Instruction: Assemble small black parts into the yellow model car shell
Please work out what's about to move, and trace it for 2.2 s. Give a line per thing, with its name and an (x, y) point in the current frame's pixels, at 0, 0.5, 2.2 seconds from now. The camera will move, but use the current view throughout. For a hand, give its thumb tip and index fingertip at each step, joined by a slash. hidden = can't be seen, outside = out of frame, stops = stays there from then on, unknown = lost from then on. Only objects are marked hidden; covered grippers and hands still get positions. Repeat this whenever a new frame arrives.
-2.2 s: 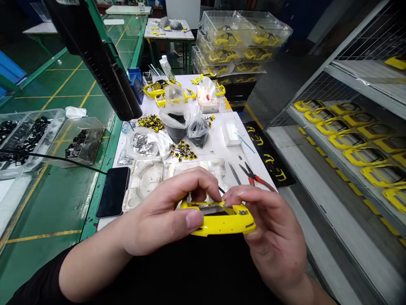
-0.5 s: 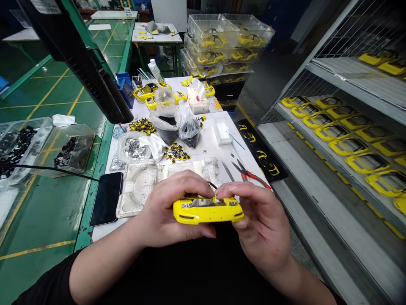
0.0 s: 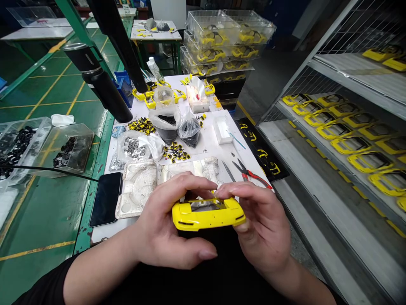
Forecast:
yellow model car shell with headlights: (209, 214) (206, 215) (277, 228)
left hand: (224, 263)/(217, 189) (217, 231)/(218, 194) unknown
right hand: (232, 226)/(233, 194) (231, 227)/(241, 192) (280, 298)/(275, 206)

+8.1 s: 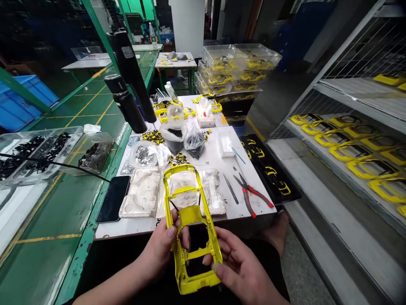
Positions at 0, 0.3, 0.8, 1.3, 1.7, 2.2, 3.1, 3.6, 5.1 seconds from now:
yellow model car shell: (191, 227) (187, 229) (175, 241) (174, 240) (174, 240) (175, 237) (180, 242) stops
small black and yellow headlight piece on a rod: hidden hidden hidden hidden (182, 161) (190, 157) (203, 184) (204, 186) (200, 207)
left hand: (173, 226)/(188, 229) (160, 216)/(193, 208) (161, 218)/(195, 216) (158, 229)/(192, 219) (160, 232)/(193, 220) (161, 223)/(191, 216) (165, 224)/(195, 217) stops
right hand: (217, 262)/(209, 230) (202, 271)/(198, 240) (209, 208)/(210, 205) (189, 162)/(189, 162) (190, 160)/(189, 162) (188, 155)/(192, 156) (207, 177)/(208, 180) (208, 180)/(210, 183) (203, 197)/(204, 198)

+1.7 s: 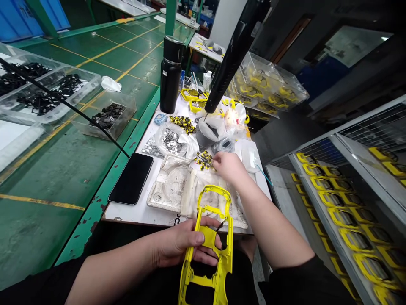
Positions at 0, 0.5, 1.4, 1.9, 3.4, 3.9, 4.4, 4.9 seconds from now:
yellow model car shell: (207, 246) (207, 242) (213, 250) stops
small black and yellow headlight piece on a rod: (207, 159) (225, 160) (250, 197) (258, 202) (278, 231) (266, 213) (264, 212) (258, 209)
left hand: (203, 237)/(219, 227) (201, 226)/(218, 222) (207, 228)/(220, 224) (210, 230)/(222, 225) (209, 230)/(222, 225) (210, 230)/(223, 225) (212, 231)/(224, 226) (210, 228)/(222, 225)
right hand: (216, 162)/(213, 162) (225, 158)/(226, 160) (257, 192)/(255, 195) (267, 199)/(263, 200) (283, 221)/(280, 221) (274, 212)/(272, 212) (272, 209)/(268, 212) (266, 208)/(262, 212)

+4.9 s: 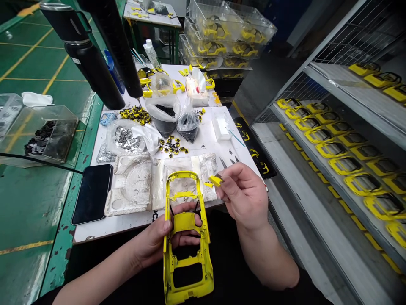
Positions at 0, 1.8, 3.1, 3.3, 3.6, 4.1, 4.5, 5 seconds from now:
yellow model car shell: (187, 236) (221, 253) (236, 242) (235, 242) (231, 240) (226, 241) (227, 241) (207, 240)
small black and yellow headlight piece on a rod: (214, 181) (211, 189) (232, 191) (231, 191) (227, 190) (224, 189) (226, 188) (200, 188)
left hand: (173, 218)/(198, 206) (214, 191)/(208, 193) (232, 192)/(217, 181) (233, 191)/(216, 182) (228, 189)/(214, 184) (222, 189)/(209, 180) (225, 196)/(212, 180) (201, 199)/(193, 184)
right hand: (219, 178)/(220, 183) (216, 200)/(206, 195) (248, 193)/(240, 182) (245, 193)/(237, 182) (243, 192)/(235, 183) (239, 192)/(233, 183) (236, 190)/(230, 180) (211, 203)/(208, 175)

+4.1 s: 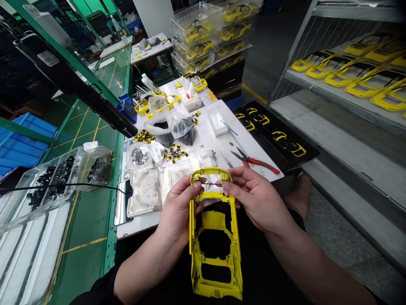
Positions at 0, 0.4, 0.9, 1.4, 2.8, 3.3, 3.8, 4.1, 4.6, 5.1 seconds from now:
yellow model car shell: (214, 232) (214, 233) (201, 233) (198, 233) (189, 228) (191, 219) (191, 221) (189, 222) (191, 224) (190, 240)
small black and yellow headlight piece on a rod: (210, 183) (209, 182) (190, 186) (185, 189) (184, 195) stops
black electric screwdriver: (73, 83) (73, 83) (73, 83) (73, 83) (73, 83) (73, 83) (73, 83) (73, 83) (58, 101) (58, 145)
left hand: (205, 183)/(199, 177) (199, 190)/(200, 177) (187, 196)/(187, 183) (181, 198)/(184, 184) (179, 199)/(187, 186) stops
right hand: (221, 184)/(223, 176) (220, 182)/(222, 173) (199, 198)/(203, 173) (202, 186)/(204, 173) unknown

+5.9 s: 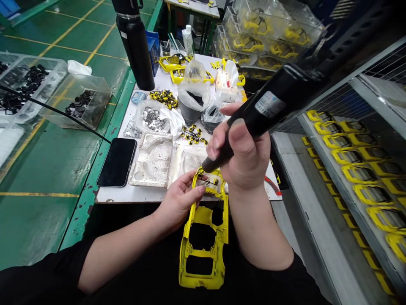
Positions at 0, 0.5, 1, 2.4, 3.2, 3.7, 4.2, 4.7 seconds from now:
yellow model car shell: (205, 229) (206, 228) (207, 228) (208, 228) (208, 228) (209, 229) (220, 225) (241, 229)
small black and yellow headlight piece on a rod: (209, 181) (210, 180) (210, 180) (209, 179) (210, 179) (211, 179) (221, 177) (244, 178)
black electric screwdriver: (260, 114) (263, 111) (267, 111) (253, 107) (252, 106) (235, 97) (215, 21) (215, 21)
left hand: (210, 186)/(207, 175) (210, 186)/(205, 173) (210, 186)/(205, 172) (210, 186)/(205, 172) (209, 186)/(204, 172) (210, 186)/(208, 175) (218, 191)/(209, 172) (249, 200)/(237, 179)
right hand: (233, 123)/(225, 112) (225, 128)/(220, 122) (218, 128)/(220, 127) (223, 109)/(217, 127) (227, 112)/(212, 125) (225, 116)/(218, 116) (239, 191)/(237, 189) (246, 240)/(239, 220)

